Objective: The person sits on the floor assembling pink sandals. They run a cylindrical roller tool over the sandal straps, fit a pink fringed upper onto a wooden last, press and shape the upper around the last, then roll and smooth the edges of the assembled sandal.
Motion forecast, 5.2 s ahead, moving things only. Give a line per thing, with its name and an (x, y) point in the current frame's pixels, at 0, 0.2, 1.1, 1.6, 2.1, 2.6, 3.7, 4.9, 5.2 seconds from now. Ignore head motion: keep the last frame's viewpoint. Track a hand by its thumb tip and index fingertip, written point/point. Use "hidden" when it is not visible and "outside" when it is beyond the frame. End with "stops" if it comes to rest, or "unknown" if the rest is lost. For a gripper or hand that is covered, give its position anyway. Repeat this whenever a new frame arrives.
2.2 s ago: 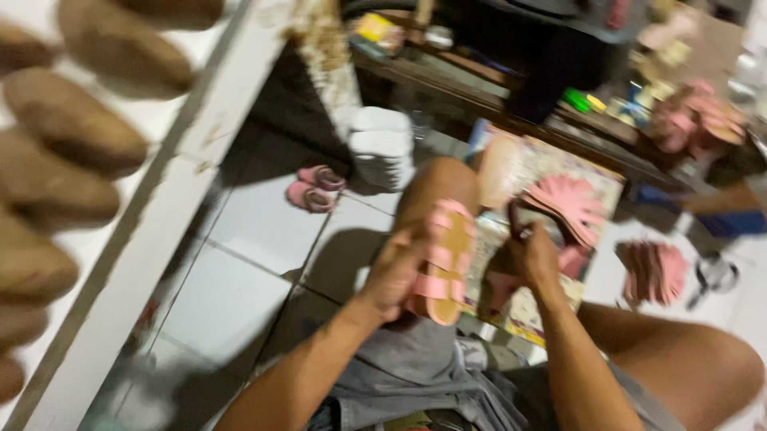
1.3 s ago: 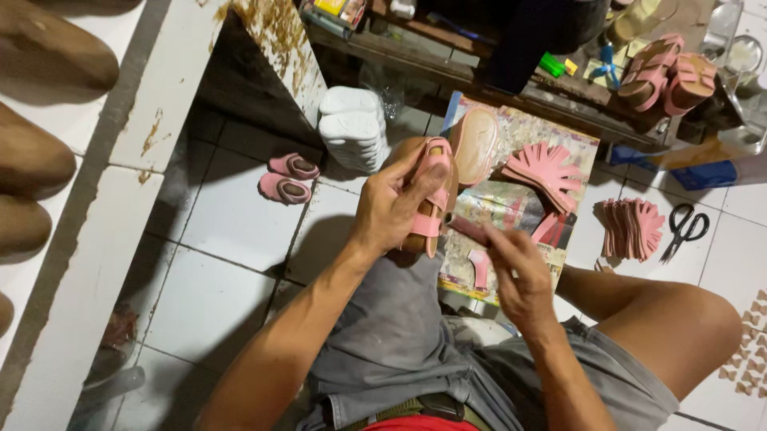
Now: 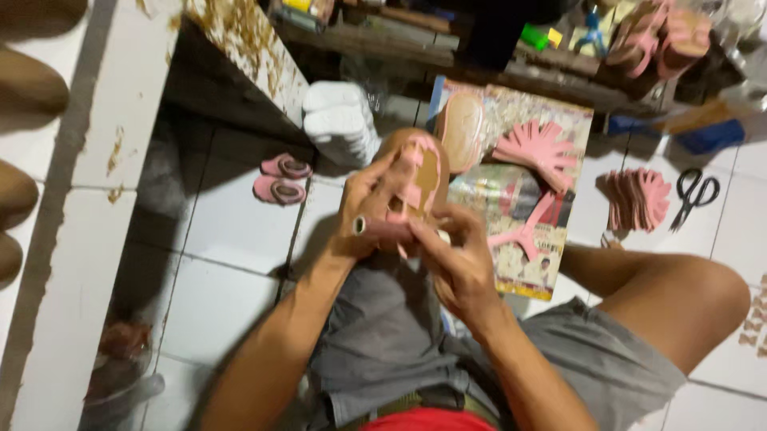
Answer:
pink sandal on a wooden last: (415, 189) (403, 197) (416, 199) (410, 199) (399, 204) (409, 214) (409, 207) (417, 196) (399, 184)
maroon cylindrical roller tool: (395, 230) (440, 231) (470, 205) (434, 199) (518, 203) (478, 211) (459, 209) (463, 209) (391, 206)
left hand: (400, 161)/(419, 155) (395, 161)/(418, 157) (413, 171)/(419, 148) (392, 155)/(418, 163) (420, 222)/(420, 156) (432, 235)/(441, 181) (426, 230)/(447, 169) (428, 235)/(451, 164) (411, 240)/(428, 160)
right hand: (443, 247)/(433, 225) (447, 243)/(440, 218) (482, 223)/(480, 194) (452, 219)/(450, 192) (516, 225)/(519, 197) (481, 221)/(481, 193) (467, 224)/(469, 197) (471, 220)/(472, 192) (436, 225)/(429, 199)

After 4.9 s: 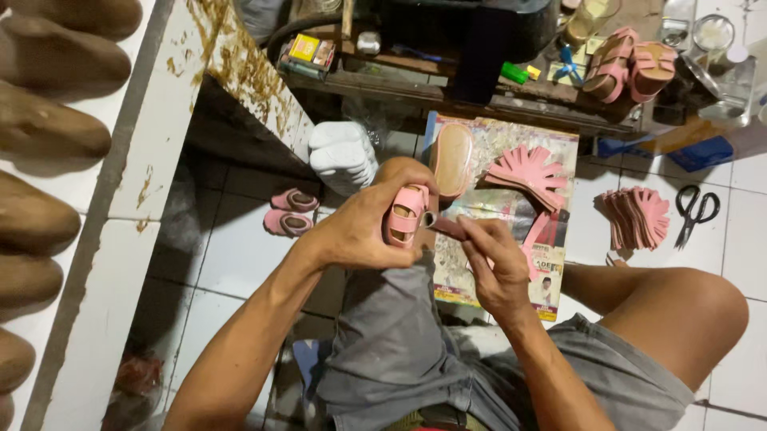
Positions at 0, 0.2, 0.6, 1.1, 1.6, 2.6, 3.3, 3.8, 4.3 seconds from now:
pink sandal on a wooden last: (406, 215) (390, 206) (409, 212) (419, 234) (416, 234) (485, 260) (434, 254) (438, 255) (430, 254)
maroon cylindrical roller tool: (452, 227) (385, 227) (429, 227) (452, 236) (467, 233) (524, 189) (490, 278) (480, 299) (443, 306)
left hand: (418, 251)/(435, 185) (403, 256)/(415, 183) (419, 256)/(422, 187) (427, 256)/(438, 199) (426, 257)/(437, 197) (486, 261)/(420, 189) (433, 212)/(441, 211) (435, 221)/(448, 227) (415, 223)/(447, 227)
right hand: (461, 238)/(459, 211) (428, 243)/(419, 219) (450, 246)/(445, 221) (466, 248)/(461, 222) (471, 247)/(469, 218) (486, 233)/(494, 209) (505, 293)/(503, 271) (493, 302)/(492, 280) (463, 309)/(459, 290)

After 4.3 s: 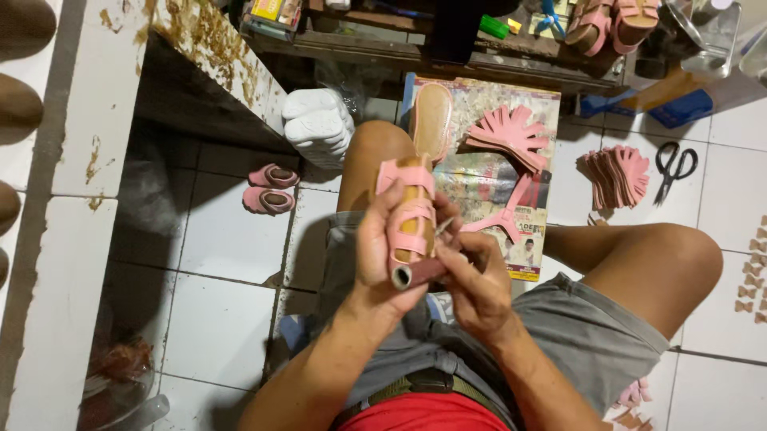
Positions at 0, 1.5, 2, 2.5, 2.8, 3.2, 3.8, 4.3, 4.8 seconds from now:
pink sandal on a wooden last: (410, 218) (388, 193) (391, 200) (395, 202) (388, 208) (388, 209) (391, 212) (381, 213) (466, 194)
maroon cylindrical roller tool: (425, 271) (424, 216) (434, 205) (408, 214) (441, 198) (441, 182) (401, 177) (422, 189) (542, 242)
left hand: (392, 187)/(426, 189) (354, 153)/(360, 131) (363, 158)/(366, 135) (373, 164)/(374, 139) (366, 167)/(372, 145) (373, 167)/(372, 141) (378, 172)/(371, 144) (361, 166)/(370, 145) (338, 143)/(408, 128)
right hand: (446, 272)/(441, 253) (435, 225)/(426, 198) (444, 220)/(437, 193) (431, 226)/(424, 203) (448, 210)/(443, 182) (449, 194)/(442, 167) (427, 196)/(422, 167) (435, 205)/(431, 180) (460, 243)/(472, 220)

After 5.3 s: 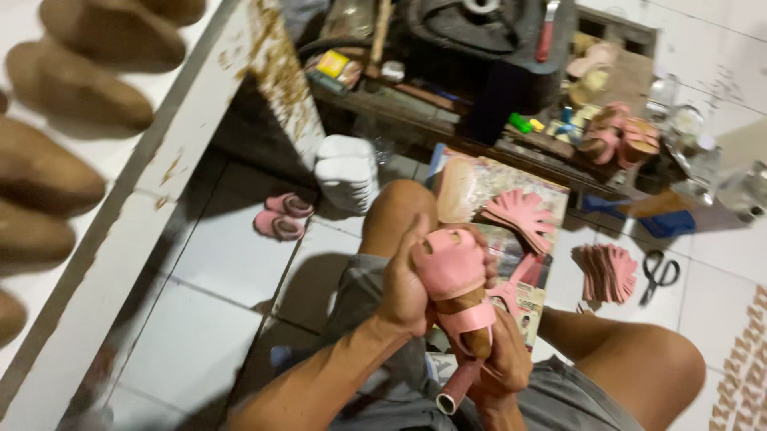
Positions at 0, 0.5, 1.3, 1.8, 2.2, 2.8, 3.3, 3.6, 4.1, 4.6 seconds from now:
pink sandal on a wooden last: (457, 287) (366, 233) (269, 259) (258, 246) stops
maroon cylindrical roller tool: (461, 381) (509, 312) (510, 292) (510, 283) (465, 257) (454, 242) (448, 249) (458, 231) (453, 238) (453, 238)
wooden shoe last: hidden hidden hidden hidden hidden outside outside outside (463, 322) (486, 317)
left hand: (417, 212)/(475, 243) (326, 237)/(319, 207) (249, 206)/(234, 230) (269, 213)/(250, 210) (444, 169)/(437, 147) (433, 276)/(426, 275) outside outside (471, 196)/(460, 179) (487, 184)/(463, 150)
right hand: (453, 322)/(484, 306) (453, 291)/(477, 262) (506, 293)/(506, 284) (495, 272)/(494, 265) (465, 237)/(471, 236) (460, 228)/(452, 246) (452, 232)/(442, 225) (437, 241)/(431, 223) (478, 311)/(460, 296) (502, 317)/(490, 294)

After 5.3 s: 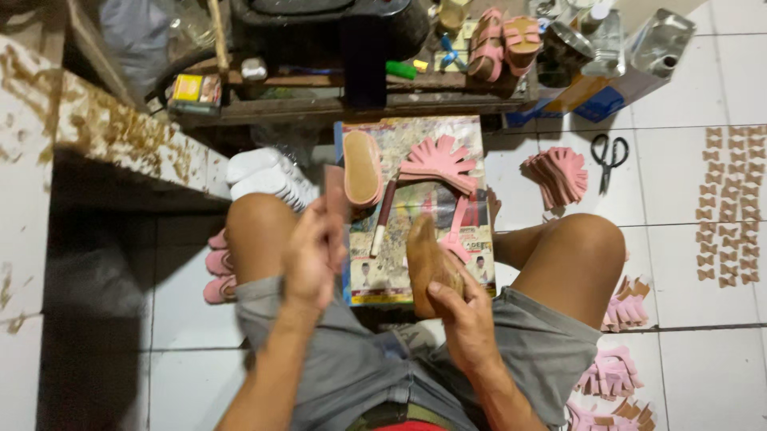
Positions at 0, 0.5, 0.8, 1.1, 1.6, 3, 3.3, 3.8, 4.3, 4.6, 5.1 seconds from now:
wooden shoe last: (429, 268) (432, 265) (441, 281) (439, 287) (415, 266) (442, 184) (443, 178) (463, 245) (463, 267) (427, 247) (433, 365)
tan insole with pink edge: (334, 215) (409, 219) (423, 226) (423, 231) (397, 221) (431, 168) (437, 173) (451, 184) (452, 202) hidden hidden
pink fringed sandal upper: (440, 160) (440, 160) (440, 160) (440, 160) (440, 160) (436, 148) (553, 86) (530, 243) (535, 252) (505, 243) (435, 314)
left hand: (328, 216)/(343, 191) (457, 327)/(397, 219) (460, 351)/(416, 228) (456, 359)/(416, 236) (431, 313)/(391, 219) (469, 191)/(446, 140) (467, 177)/(445, 138) (483, 318)/(443, 182) (484, 353)/(445, 216) (440, 286)/(413, 200) (453, 418)/(447, 290)
right hand: (435, 286)/(439, 250) (440, 313)/(471, 271) (449, 331)/(476, 294) (450, 332)/(474, 300) (433, 317)/(448, 275) (433, 126)/(434, 129) (572, 61)/(579, 46) (467, 297)/(509, 265) (476, 310)/(509, 285) (503, 282)/(528, 247) (445, 334)/(472, 295)

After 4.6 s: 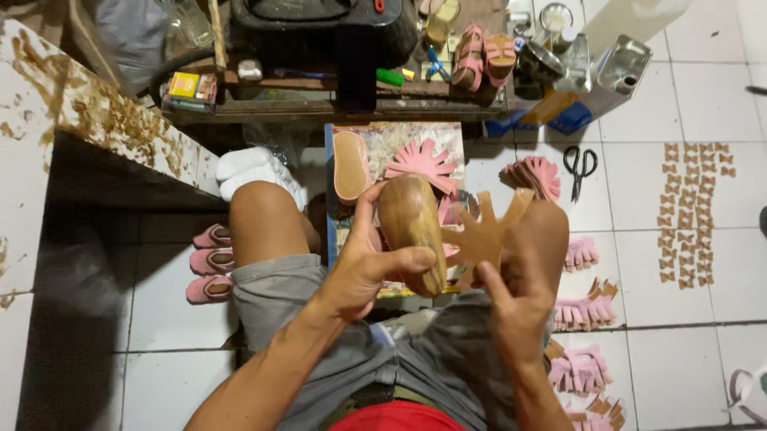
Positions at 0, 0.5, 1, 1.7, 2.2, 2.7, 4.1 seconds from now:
wooden shoe last: (413, 231) (419, 335) (416, 383) (399, 418) outside outside outside
pink fringed sandal upper: (484, 236) (426, 286) (424, 324) (401, 354) (399, 352) (391, 351) (388, 375)
left hand: (426, 260)/(401, 188) (436, 378)/(431, 268) (421, 430)/(438, 324) outside/(410, 357) (391, 398)/(394, 368) (395, 405)/(393, 373) (358, 421)/(358, 374)
right hand: (482, 265)/(504, 232) (429, 309)/(454, 273) (430, 347)/(423, 315) (414, 390)/(413, 351) (415, 406)/(411, 365) (410, 403)/(398, 375) (414, 408)/(401, 411)

